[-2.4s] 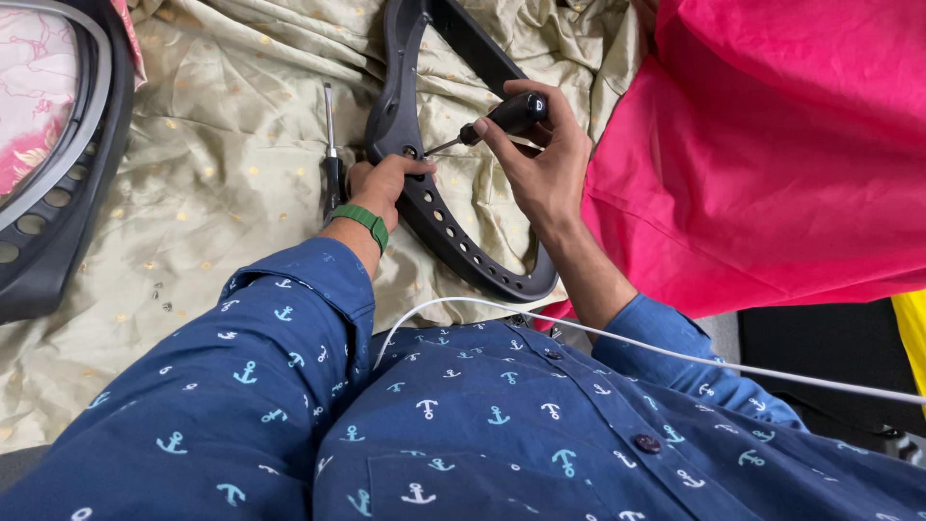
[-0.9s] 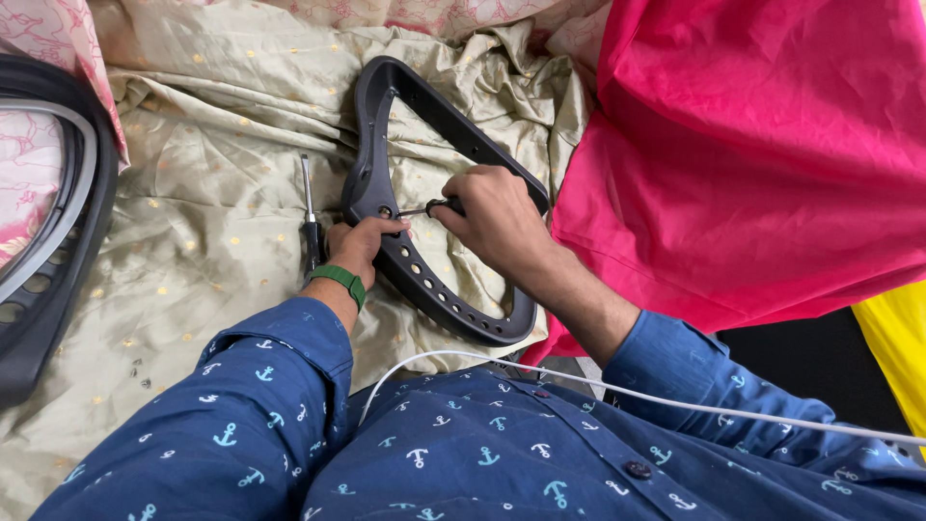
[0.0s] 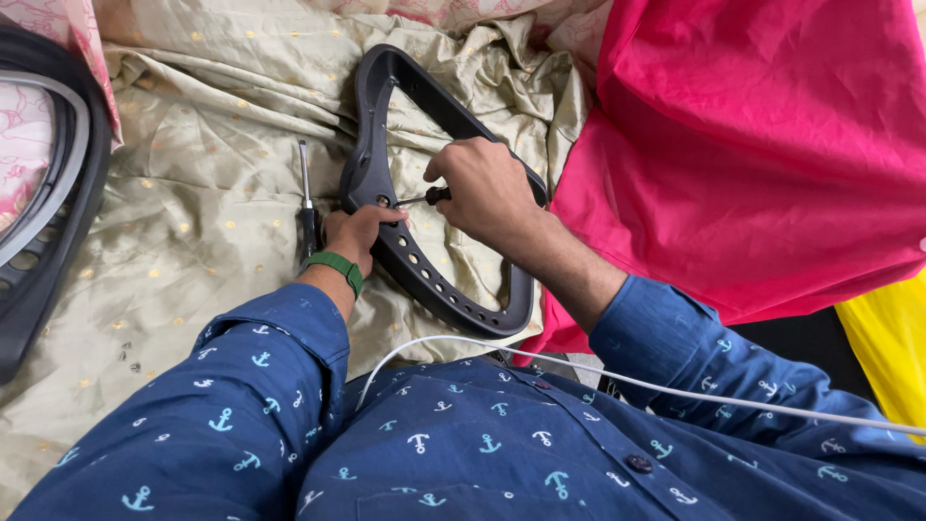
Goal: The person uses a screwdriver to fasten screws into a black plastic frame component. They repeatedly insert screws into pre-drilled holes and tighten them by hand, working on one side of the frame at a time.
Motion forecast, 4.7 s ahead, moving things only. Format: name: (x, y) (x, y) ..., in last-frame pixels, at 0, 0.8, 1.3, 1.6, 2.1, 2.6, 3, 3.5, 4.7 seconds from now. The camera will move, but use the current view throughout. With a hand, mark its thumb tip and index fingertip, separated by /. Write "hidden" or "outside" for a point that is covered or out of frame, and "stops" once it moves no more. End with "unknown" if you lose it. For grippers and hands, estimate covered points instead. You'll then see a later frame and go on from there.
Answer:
black-handled screwdriver: (440, 194) (436, 204) (441, 202) (451, 212) (462, 228) (465, 245) (465, 246) (469, 247) (475, 247)
left hand: (408, 214)/(402, 214) (407, 219)/(400, 219) (402, 217)/(393, 224) (401, 206)/(397, 211) (391, 182)/(373, 215) (393, 182)/(395, 188) (391, 181)/(391, 177) (381, 181)/(381, 179) (394, 195)/(395, 184)
right hand: (446, 201)/(431, 176) (444, 197)/(458, 195) (450, 217)/(446, 193) (457, 229)/(459, 214) (449, 240)/(459, 240) (444, 248)/(453, 263) (446, 250)/(448, 261) (448, 250)/(452, 261) (453, 254)/(458, 262)

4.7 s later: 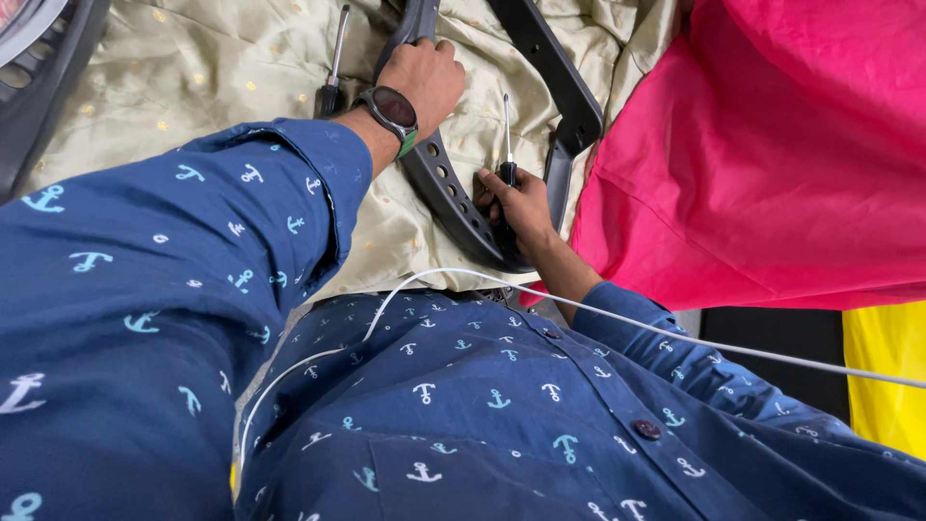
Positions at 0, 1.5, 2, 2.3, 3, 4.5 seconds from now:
black-handled screwdriver: (508, 171) (510, 166) (469, 167) (454, 165) stops
left hand: (430, 94)/(433, 81) (366, 100)/(358, 100) (385, 153)/(374, 151) (391, 159)/(376, 159) (384, 163)/(375, 151) (378, 158)/(380, 163)
right hand: (483, 174)/(487, 184) (484, 168)/(489, 182) (429, 199)/(464, 180) (418, 205)/(458, 178) (430, 204)/(463, 184) (431, 204)/(460, 188)

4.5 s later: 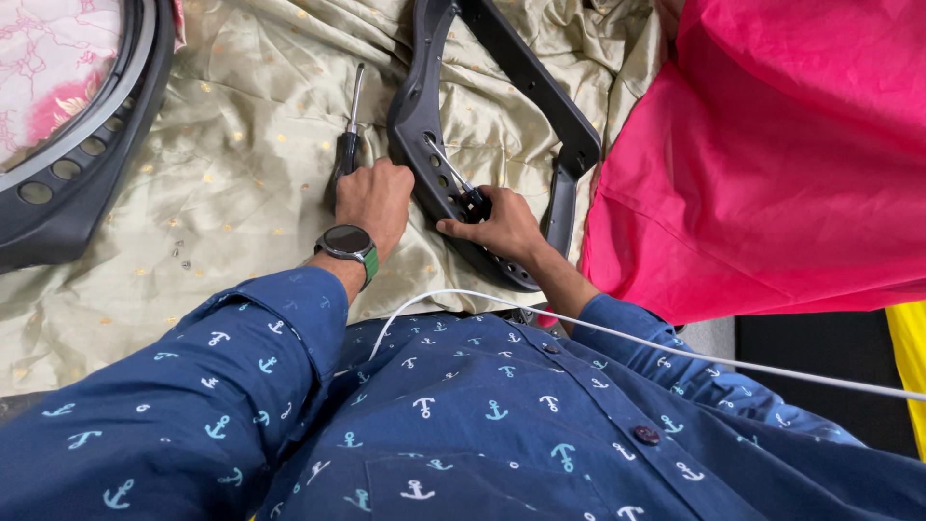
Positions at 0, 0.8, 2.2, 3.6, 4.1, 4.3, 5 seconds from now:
left hand: (391, 190)/(393, 194) (394, 190)/(397, 185) (380, 205)/(388, 203) (382, 199)/(387, 199) (388, 205)/(397, 190) (388, 200)/(394, 184) (388, 194)/(391, 194)

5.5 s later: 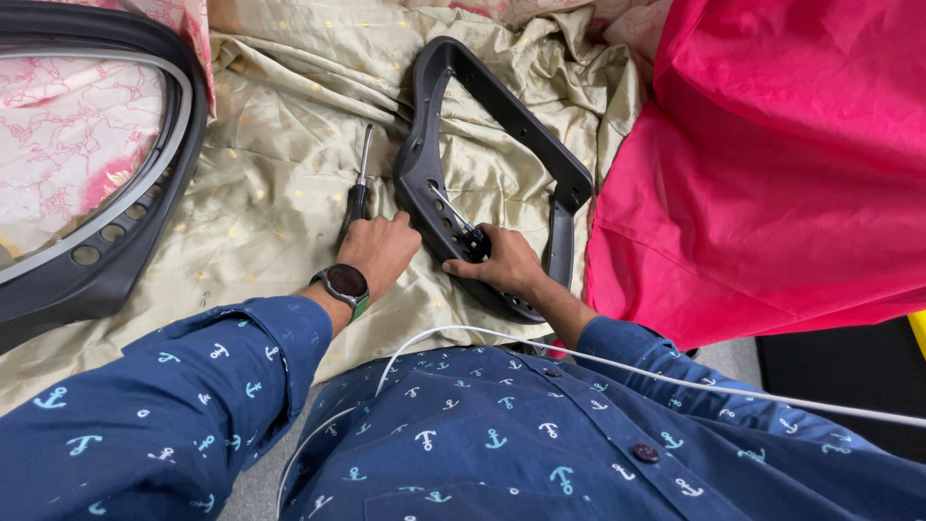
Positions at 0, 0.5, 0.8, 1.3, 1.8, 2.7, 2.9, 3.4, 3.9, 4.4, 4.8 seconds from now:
left hand: (387, 252)/(390, 250) (380, 250)/(389, 247) (385, 246)/(389, 246) (386, 238)/(389, 241) (382, 212)/(378, 206) (210, 268)/(210, 261) (209, 285)/(207, 276) (252, 266)/(237, 265) (249, 271)/(244, 270) (259, 263)/(245, 258) (249, 258)/(230, 245)

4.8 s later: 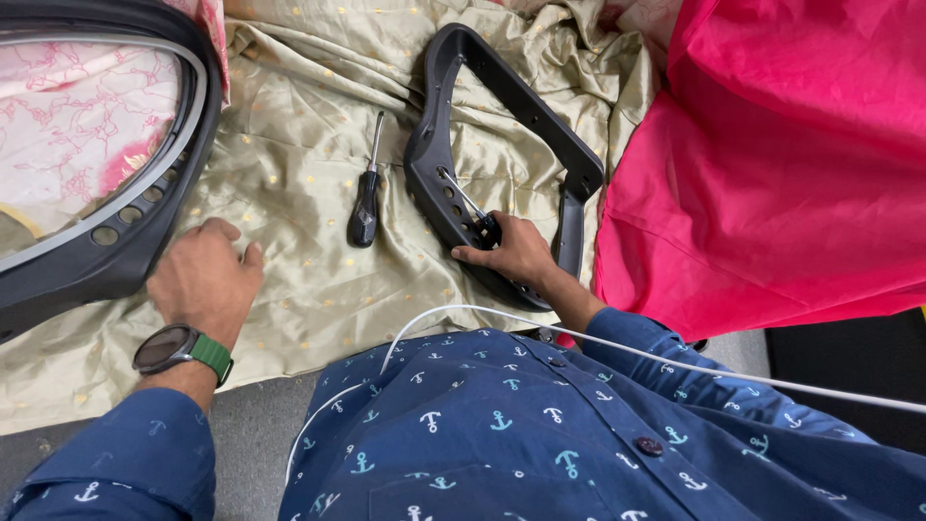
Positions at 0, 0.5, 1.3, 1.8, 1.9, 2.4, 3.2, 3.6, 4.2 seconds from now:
black plastic armrest frame: (431, 151) (429, 161) (471, 237) (478, 252) (476, 252) (486, 256) (481, 259) stops
black-handled screwdriver: (483, 219) (481, 231) (560, 237) (564, 230) (566, 233) (506, 197) (480, 190) (472, 195) (461, 203)
left hand: (251, 247)/(232, 233) (392, 177)/(375, 179) (398, 166)/(402, 177) (404, 203)/(400, 211) (405, 204)/(398, 214) (406, 213)/(414, 216) (397, 202)/(409, 209) stops
right hand: (455, 259)/(485, 232) (464, 275)/(490, 249) (572, 269)/(564, 232) (583, 268)/(577, 240) (580, 275)/(569, 231) (527, 222)/(517, 187) (474, 194)/(501, 141) (467, 201)/(494, 145) (451, 209)/(483, 156)

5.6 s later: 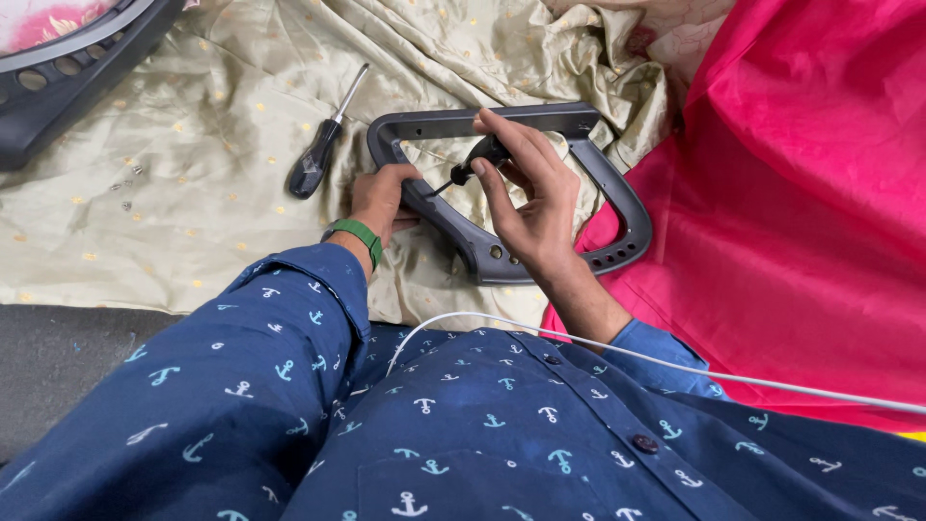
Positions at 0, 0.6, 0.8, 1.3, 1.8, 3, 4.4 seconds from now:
right hand: (479, 161)/(485, 106) (489, 159)/(497, 101) (493, 157)/(491, 105) (484, 153)/(479, 110) (495, 154)/(488, 110) (502, 166)/(469, 148) (497, 158)/(502, 113)

